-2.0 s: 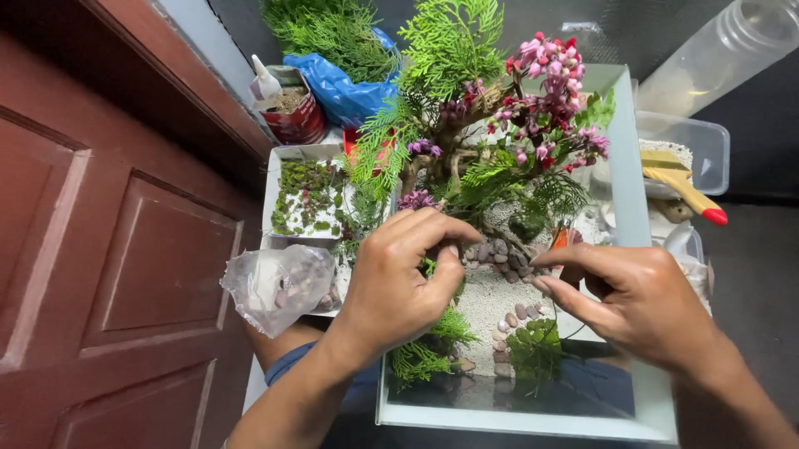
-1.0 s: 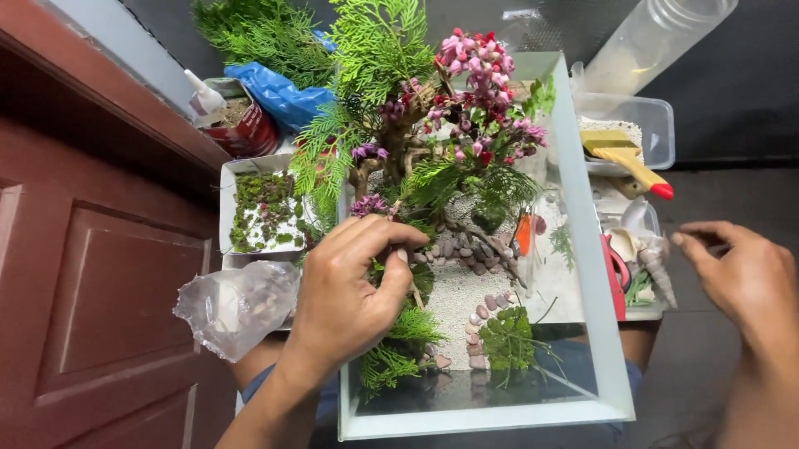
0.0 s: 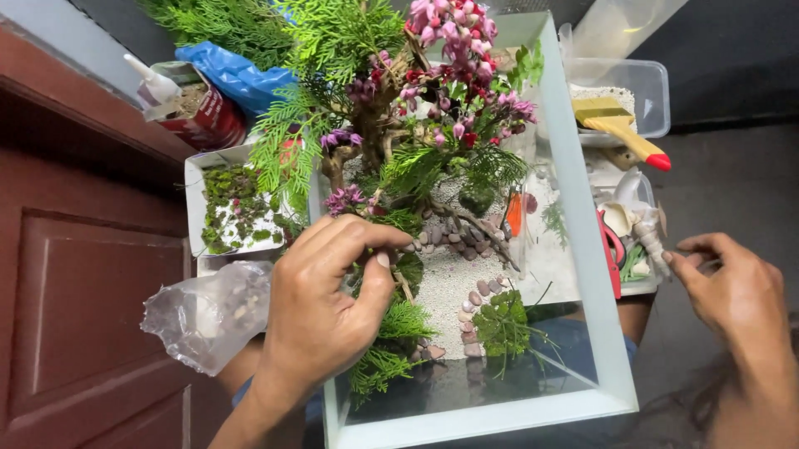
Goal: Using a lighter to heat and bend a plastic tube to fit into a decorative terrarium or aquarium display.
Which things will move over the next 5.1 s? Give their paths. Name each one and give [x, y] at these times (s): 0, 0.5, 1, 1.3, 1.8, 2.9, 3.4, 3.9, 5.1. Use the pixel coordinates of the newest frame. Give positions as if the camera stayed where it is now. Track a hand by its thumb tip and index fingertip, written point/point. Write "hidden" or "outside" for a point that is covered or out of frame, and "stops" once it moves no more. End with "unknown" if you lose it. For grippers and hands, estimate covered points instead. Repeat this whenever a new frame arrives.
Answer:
left hand: [378, 257]/[404, 246] [379, 259]/[404, 246] [381, 259]/[406, 246] [381, 259]/[405, 246] [378, 261]/[403, 247] [382, 260]/[407, 247] [438, 271]/[426, 242] [426, 247]/[420, 226] [394, 233]/[406, 220]
right hand: [671, 260]/[683, 253] [657, 270]/[656, 255] [643, 261]/[637, 238] [639, 269]/[651, 261] [641, 260]/[649, 262] [535, 225]/[519, 206] [489, 222]/[482, 219] [461, 242]/[450, 233] [503, 220]/[480, 207]

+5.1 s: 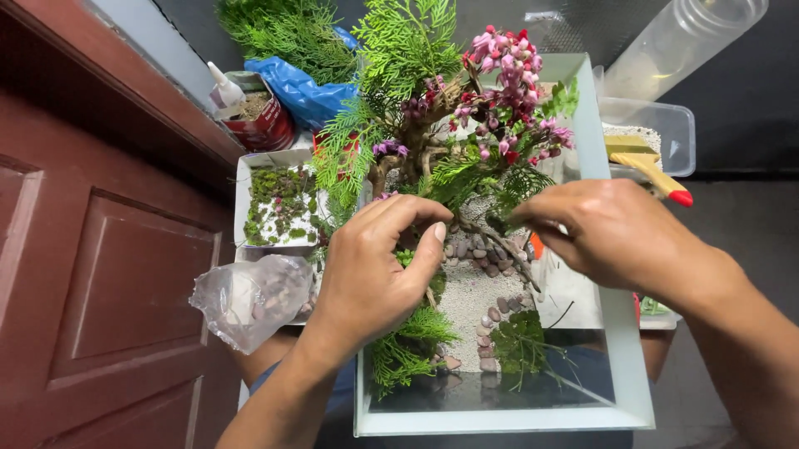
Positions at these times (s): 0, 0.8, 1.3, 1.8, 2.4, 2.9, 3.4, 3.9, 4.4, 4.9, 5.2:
small green stem: hidden hidden hidden hidden hidden hidden hidden hidden [547, 214] [616, 227] [564, 225]
left hand: [438, 229]/[448, 220] [388, 212]/[356, 148] [362, 214]/[342, 168] [380, 217]/[372, 176] [398, 218]/[406, 197] [401, 216]/[409, 205] [402, 218]/[411, 205] [405, 221]/[417, 208] [406, 225]/[419, 213] [433, 234]/[437, 216] [457, 250]/[459, 224]
right hand: [531, 234]/[510, 220] [528, 226]/[545, 238] [527, 225]/[537, 236] [557, 216]/[548, 232] [535, 213]/[535, 240] [526, 211]/[516, 228] [528, 217]/[517, 235] [539, 226]/[537, 239] [574, 223]/[573, 216] [632, 238]/[631, 225] [586, 242]/[582, 226]

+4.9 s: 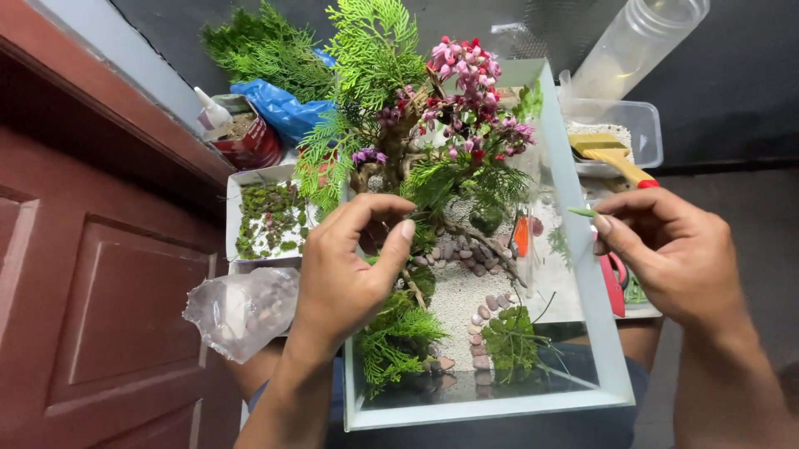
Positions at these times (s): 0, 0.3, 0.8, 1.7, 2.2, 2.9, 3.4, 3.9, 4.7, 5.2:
translucent plastic stick: hidden hidden hidden hidden hidden hidden hidden hidden [600, 191] [678, 211]
small green stem: [583, 213] [531, 213] [465, 229] [463, 241] [454, 239] [455, 250] [458, 241] [453, 234] [447, 242] [489, 284]
left hand: [406, 227]/[410, 212] [431, 242]/[432, 218] [460, 258]/[467, 230] [464, 247]/[462, 240] [451, 255]/[445, 252] [457, 258]/[451, 251] [454, 246]/[450, 243] [454, 247]/[455, 231] [454, 248]/[447, 245] [484, 291]/[487, 278]
right hand: [597, 223]/[597, 211] [552, 228]/[547, 213] [482, 234]/[467, 240] [480, 256]/[464, 251] [483, 249]/[462, 233] [473, 245]/[475, 258] [624, 192]/[620, 192] [531, 191]/[549, 202] [594, 202]/[601, 217] [670, 165]/[677, 189]

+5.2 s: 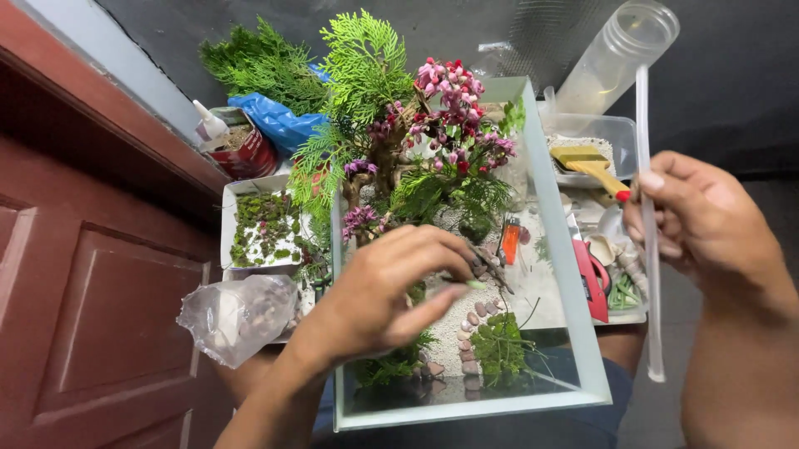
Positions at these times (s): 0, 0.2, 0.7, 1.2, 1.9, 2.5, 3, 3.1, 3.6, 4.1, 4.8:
orange lighter: [511, 241] [511, 241] [511, 241] [511, 241] [511, 241] [530, 236] [585, 215] [528, 226] [481, 263] [483, 258] [485, 255]
translucent plastic stick: [648, 218] [617, 214] [540, 256] [369, 404] [422, 313] [426, 329] [432, 356] [430, 356] [434, 342] [433, 337] [436, 333]
small green stem: [471, 286] [481, 285] [508, 284] [538, 282] [458, 309] [470, 326] [479, 340] [478, 332] [475, 333] [470, 326] [467, 325]
left hand: [466, 292]/[469, 281] [512, 339]/[508, 346] [660, 388]/[633, 394] [524, 287]/[522, 279] [456, 316]/[445, 314] [460, 330]/[458, 327] [471, 343]/[464, 340] [471, 334]/[465, 334] [469, 337]/[467, 330] [467, 328]/[463, 325] [463, 329]/[460, 324]
right hand: [639, 176]/[647, 197] [601, 163]/[600, 183] [537, 261]/[533, 271] [589, 188]/[567, 201] [505, 219]/[524, 239] [540, 232]/[528, 243] [592, 202]/[587, 181] [530, 219]/[512, 206] [490, 268]/[472, 248] [473, 237]/[500, 274] [473, 234]/[511, 260]

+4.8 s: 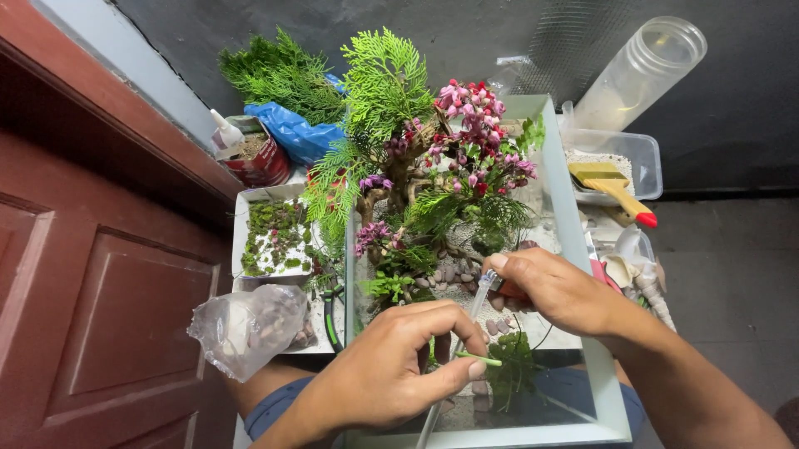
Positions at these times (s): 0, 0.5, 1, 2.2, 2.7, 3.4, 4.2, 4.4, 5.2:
translucent plastic stick: [451, 365] [451, 366] [449, 365] [448, 369] [444, 371] [445, 374] [444, 373] [444, 373] [439, 385]
small green stem: [483, 359] [483, 361] [476, 356] [481, 359] [472, 356] [481, 362] [466, 354] [470, 354] [480, 347]
right hand: [489, 258]/[527, 286] [485, 261]/[524, 290] [489, 258]/[524, 288] [484, 263]/[523, 292] [482, 264]/[523, 292] [484, 267]/[523, 294] [482, 266]/[523, 295] [484, 264]/[521, 293] [475, 301]/[473, 296]

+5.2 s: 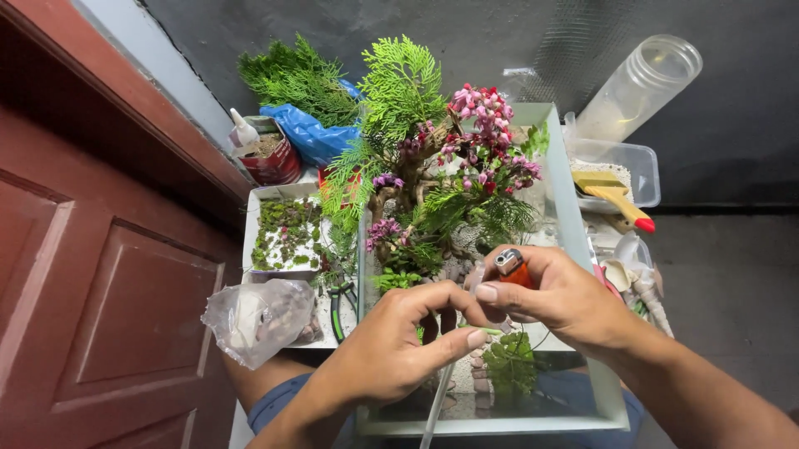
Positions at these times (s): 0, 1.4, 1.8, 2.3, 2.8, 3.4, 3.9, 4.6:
orange lighter: [513, 269] [559, 303] [558, 305] [561, 301] [556, 298] [554, 319] [557, 306] [629, 271]
translucent plastic stick: [448, 368] [504, 311] [505, 313] [517, 309] [522, 305] [517, 324] [511, 311] [639, 345]
small green stem: [489, 331] [462, 312] [464, 316] [466, 317] [464, 315] [462, 314] [466, 319] [481, 296]
left hand: [482, 333]/[483, 327] [468, 316]/[463, 315] [469, 319]/[466, 318] [469, 320]/[466, 321] [467, 319]/[464, 317] [465, 317]/[465, 315] [465, 322]/[466, 319] [477, 304]/[474, 299]
right hand: [483, 292]/[481, 288] [513, 317]/[509, 326] [519, 322]/[511, 324] [513, 321]/[504, 310] [510, 315]/[500, 301] [510, 337]/[498, 324] [513, 319]/[507, 320] [582, 283]/[568, 278]

